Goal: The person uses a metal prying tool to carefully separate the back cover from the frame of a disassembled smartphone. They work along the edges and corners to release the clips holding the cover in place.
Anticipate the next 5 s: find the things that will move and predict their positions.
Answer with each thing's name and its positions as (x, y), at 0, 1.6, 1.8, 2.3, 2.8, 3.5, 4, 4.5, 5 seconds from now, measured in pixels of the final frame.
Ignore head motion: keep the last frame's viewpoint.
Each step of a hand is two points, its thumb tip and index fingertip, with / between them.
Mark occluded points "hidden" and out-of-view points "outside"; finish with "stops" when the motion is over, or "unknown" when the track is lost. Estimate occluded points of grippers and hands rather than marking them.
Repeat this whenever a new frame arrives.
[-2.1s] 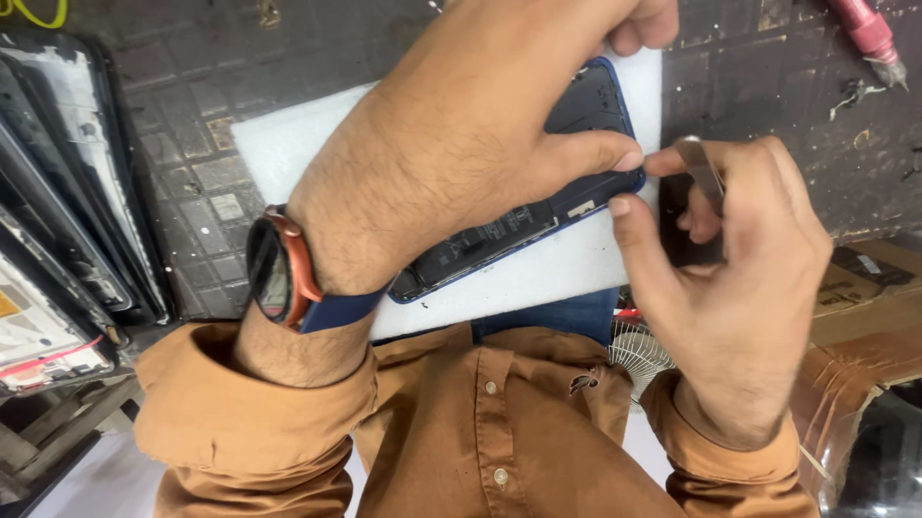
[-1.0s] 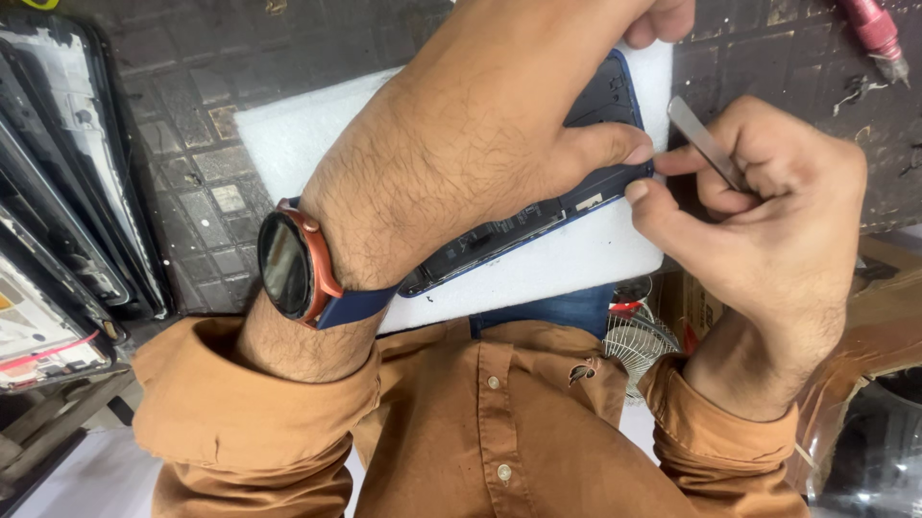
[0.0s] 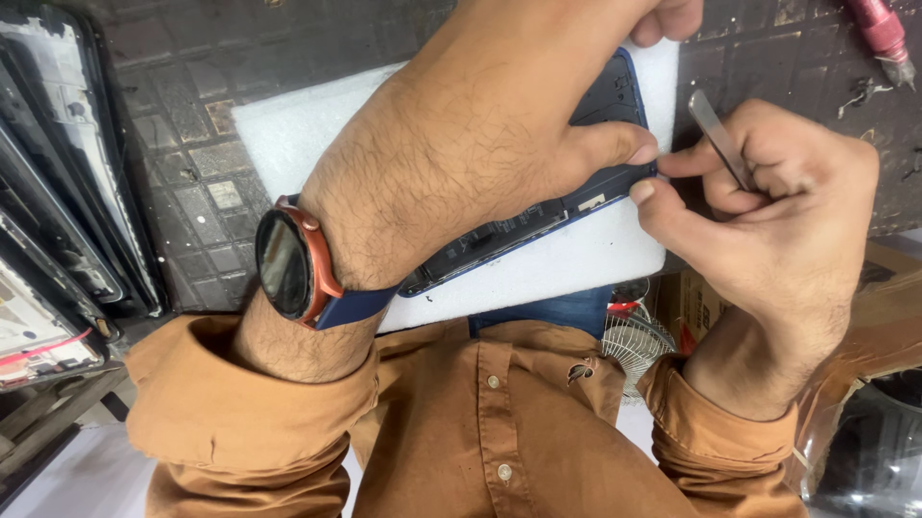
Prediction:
metal tweezers (prying tool): (730, 155) (669, 258) (620, 260) (629, 253) (869, 137) (768, 260) (725, 266) (719, 222) (728, 273)
left hand: (652, 144)/(674, 25) (652, 125)/(631, 33) (648, 114)/(627, 31) unknown
right hand: (654, 184)/(688, 184) (624, 195)/(650, 191) (640, 200)/(644, 202) (648, 200)/(675, 200) (810, 170)/(788, 171) (726, 231)/(781, 233) (694, 222)/(746, 234) (681, 154)/(713, 185) (686, 204)/(710, 239)

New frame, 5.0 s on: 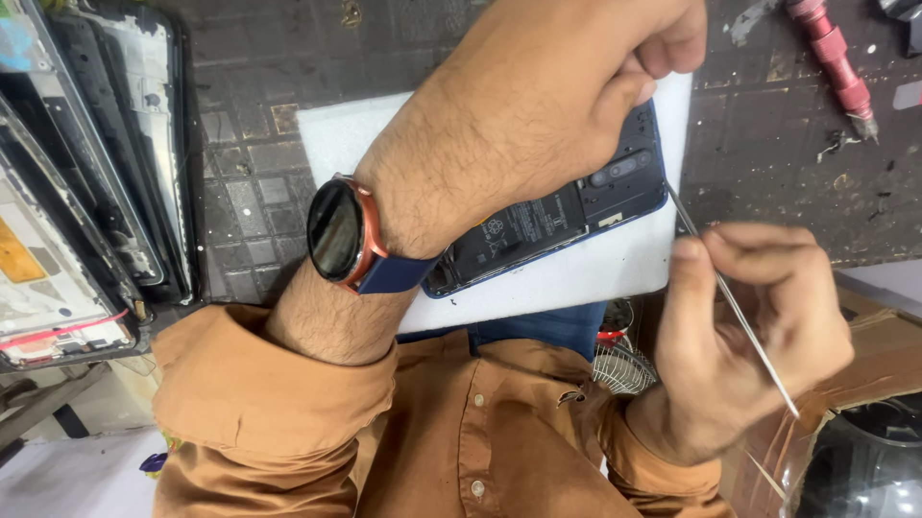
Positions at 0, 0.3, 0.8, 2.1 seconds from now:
metal tweezers (prying tool): (728, 295) (730, 262) (733, 305) (827, 281)
left hand: (647, 61)/(669, 54) (660, 62)/(674, 59) (647, 55)/(675, 50) (688, 100)/(702, 38)
right hand: (690, 233)/(712, 264) (685, 204)/(713, 234) (690, 226)/(714, 260) (813, 224)/(742, 284)

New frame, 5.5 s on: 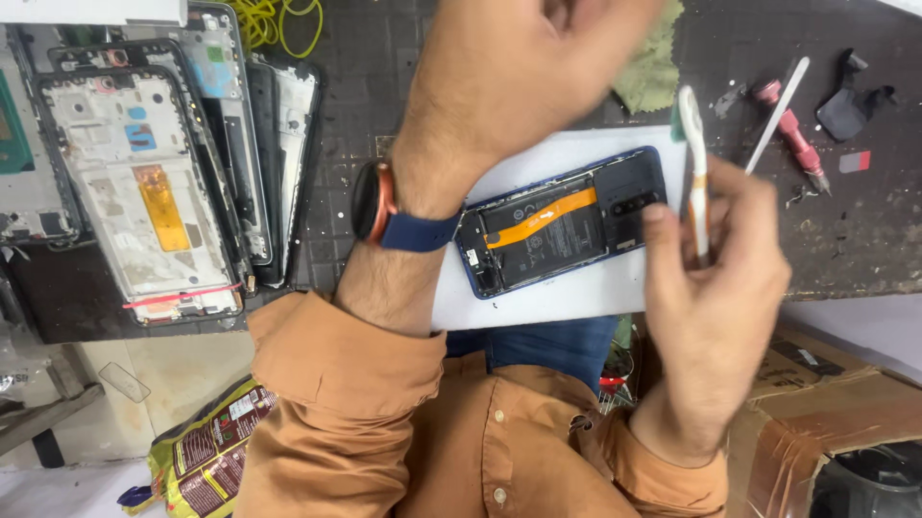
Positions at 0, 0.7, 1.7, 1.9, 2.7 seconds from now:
white and orange toothbrush: (699, 187) (721, 234) (734, 215) (731, 212) (721, 215)
right hand: (659, 202)/(692, 175) (656, 221)/(689, 195) (667, 204)/(699, 176) (664, 206)/(696, 178) (661, 208)/(691, 181)

